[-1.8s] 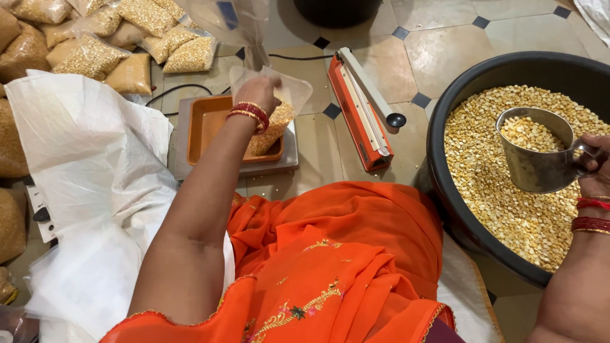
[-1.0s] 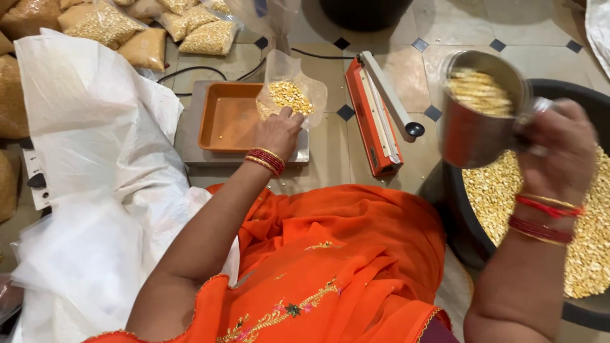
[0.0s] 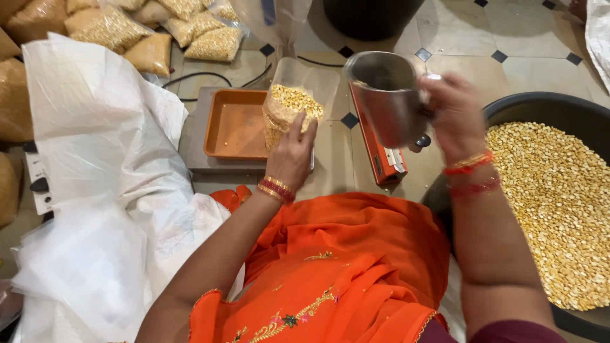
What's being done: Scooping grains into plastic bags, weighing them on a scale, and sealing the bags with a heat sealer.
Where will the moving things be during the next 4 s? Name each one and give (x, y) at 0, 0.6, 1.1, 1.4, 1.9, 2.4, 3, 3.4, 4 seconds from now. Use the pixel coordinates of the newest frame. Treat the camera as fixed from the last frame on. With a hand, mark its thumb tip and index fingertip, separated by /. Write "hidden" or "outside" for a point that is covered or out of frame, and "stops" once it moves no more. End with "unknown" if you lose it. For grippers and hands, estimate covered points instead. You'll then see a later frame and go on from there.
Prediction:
steel mug: (389, 98) (600, 247) (539, 241) (539, 241) (539, 241) (539, 241) (562, 221) (537, 199) (318, 95)
left hand: (303, 145)/(310, 123) (191, 231)/(168, 215) (193, 224)/(171, 213) (195, 224)/(173, 212) (196, 223)/(176, 215) (195, 221)/(175, 214) (195, 217)/(176, 209) stops
right hand: (428, 81)/(429, 83) (507, 190)/(509, 199) (490, 187)/(483, 190) (549, 164)/(541, 172) (315, 67)/(311, 73) (474, 113)/(475, 110) (501, 210)/(520, 218) (584, 193)/(587, 203) (337, 103)/(356, 103)

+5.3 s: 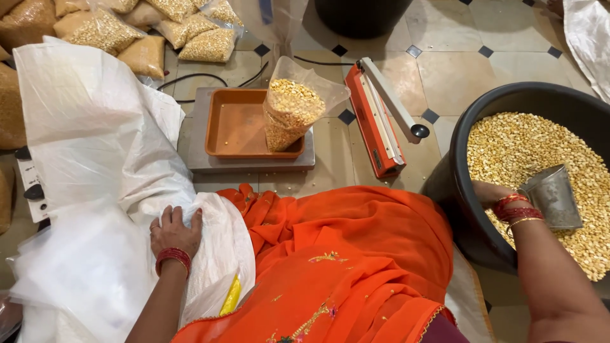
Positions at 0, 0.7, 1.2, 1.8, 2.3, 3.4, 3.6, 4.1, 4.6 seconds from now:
left hand: (199, 214)/(179, 207) (203, 215)/(184, 208) (204, 212)/(185, 207) (203, 209)/(184, 204) (198, 211)/(177, 205) (181, 210)/(162, 209) (178, 212)/(159, 213) (185, 205)/(162, 204) (194, 204)/(171, 199)
right hand: (464, 198)/(459, 196) (305, 103)/(294, 82) (295, 84)/(300, 89) (503, 97)/(501, 100) (522, 172)/(523, 173) (465, 163)/(463, 156) (474, 159)/(468, 156) (480, 157)/(477, 155) (462, 145)/(453, 139)

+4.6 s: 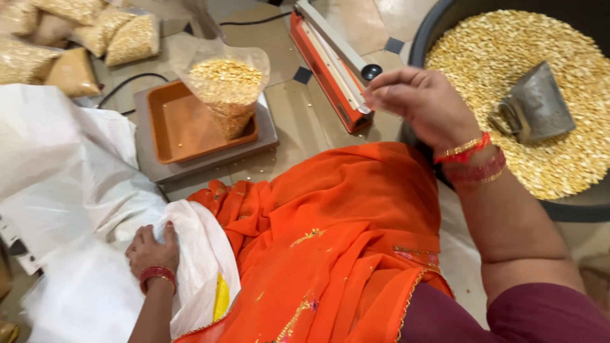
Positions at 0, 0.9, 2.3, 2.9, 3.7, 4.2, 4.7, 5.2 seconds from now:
clear plastic bag of yellow grains: (227, 88) (227, 88) (272, 81) (321, 141) (307, 142) (307, 144) (301, 152) (301, 125)
left hand: (169, 224)/(148, 226) (171, 220)/(154, 215) (229, 11)/(211, 43) (303, 118)/(287, 126) (263, 134)/(262, 132) (256, 133)/(257, 136) (253, 141)/(258, 146) (272, 121)/(265, 113)
right hand: (389, 88)/(379, 83) (292, 144)/(289, 144) (306, 110)/(300, 117) (336, 105)/(329, 113) (330, 117)/(332, 118) (336, 112)/(336, 120) (309, 131)/(315, 118) (310, 112)/(319, 107)

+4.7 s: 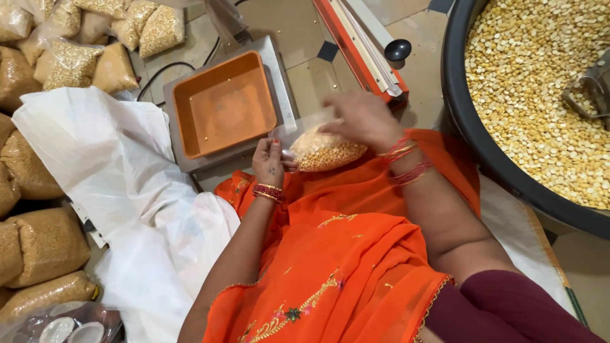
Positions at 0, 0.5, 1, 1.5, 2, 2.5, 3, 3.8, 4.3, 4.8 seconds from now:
clear plastic bag of yellow grains: (324, 147) (322, 118) (336, 102) (335, 90) (340, 85) (348, 81) (344, 94) (333, 98) (330, 101) (329, 85)
left hand: (274, 140)/(280, 144) (288, 119)/(280, 111) (350, 150)/(348, 137) (323, 97)/(303, 85) outside outside outside (314, 131)/(311, 123) (331, 149)/(321, 140) (326, 135)/(318, 127)
right hand: (326, 129)/(333, 112) (330, 102)/(341, 95) (358, 72)/(366, 66) (373, 65)/(387, 64) (382, 74)/(390, 68) (385, 75)/(388, 72) (379, 73)/(383, 73) (371, 78)/(373, 77) (374, 75)/(378, 78) (380, 67)/(387, 75)

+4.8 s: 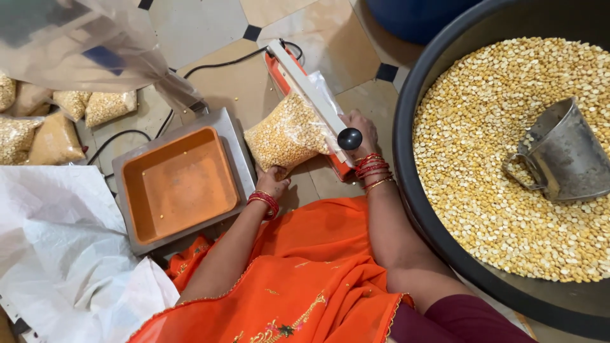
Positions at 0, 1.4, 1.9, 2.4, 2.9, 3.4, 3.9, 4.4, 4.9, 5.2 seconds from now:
clear plastic bag of yellow grains: (289, 131) (286, 124) (286, 124) (286, 124) (286, 124) (287, 122) (270, 176) (218, 326) (236, 317) (250, 310)
left hand: (290, 180)/(282, 171) (208, 260)/(202, 246) (177, 290)/(161, 277) (177, 287)/(163, 272) (175, 284)/(163, 270) (171, 288)/(161, 275) (178, 285)/(167, 271) (228, 327)/(231, 279) (228, 340)/(216, 286) (236, 296)/(245, 264)
right hand: (338, 115)/(346, 121) (342, 104)/(355, 100) (350, 95)/(360, 99) (351, 92)/(361, 94) (343, 129)/(359, 116) (322, 113)/(320, 130) (279, 162)/(282, 166) (280, 263)/(264, 260) (287, 293)/(279, 254) (298, 264)/(273, 249)

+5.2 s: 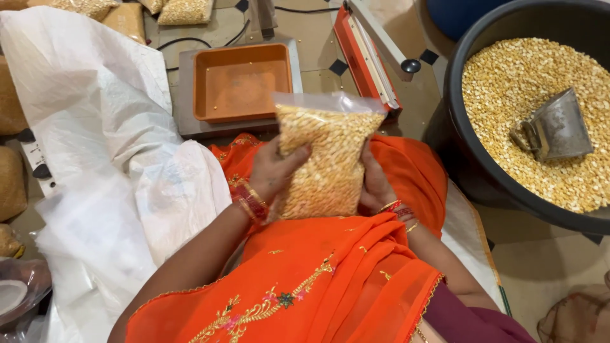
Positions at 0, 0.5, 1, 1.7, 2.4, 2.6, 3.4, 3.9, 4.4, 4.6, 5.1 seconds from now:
clear plastic bag of yellow grains: (326, 157) (408, 114) hidden hidden hidden hidden hidden hidden hidden hidden hidden
empty clear plastic bag: hidden hidden hidden hidden hidden hidden (88, 227) (88, 225) (86, 229) (71, 231) (257, 148)
left hand: (310, 151)/(310, 141) (195, 169)/(184, 150) (181, 179)/(151, 168) (177, 185)/(144, 178) (178, 193)/(145, 186) (182, 192)/(152, 186) (135, 282)/(118, 284) (129, 254)/(86, 276) (63, 262)/(70, 269) (71, 226)/(66, 228) (290, 223)/(297, 208)
right hand: (361, 145)/(334, 139) (249, 110)/(231, 104) (115, 41)/(110, 34) (340, 142)/(339, 135) (457, 185)/(463, 178) (458, 200)/(460, 192) (453, 170)/(458, 175) (477, 171)/(475, 178) (468, 170)/(469, 174) (445, 164)/(455, 165) (295, 167)/(303, 134)

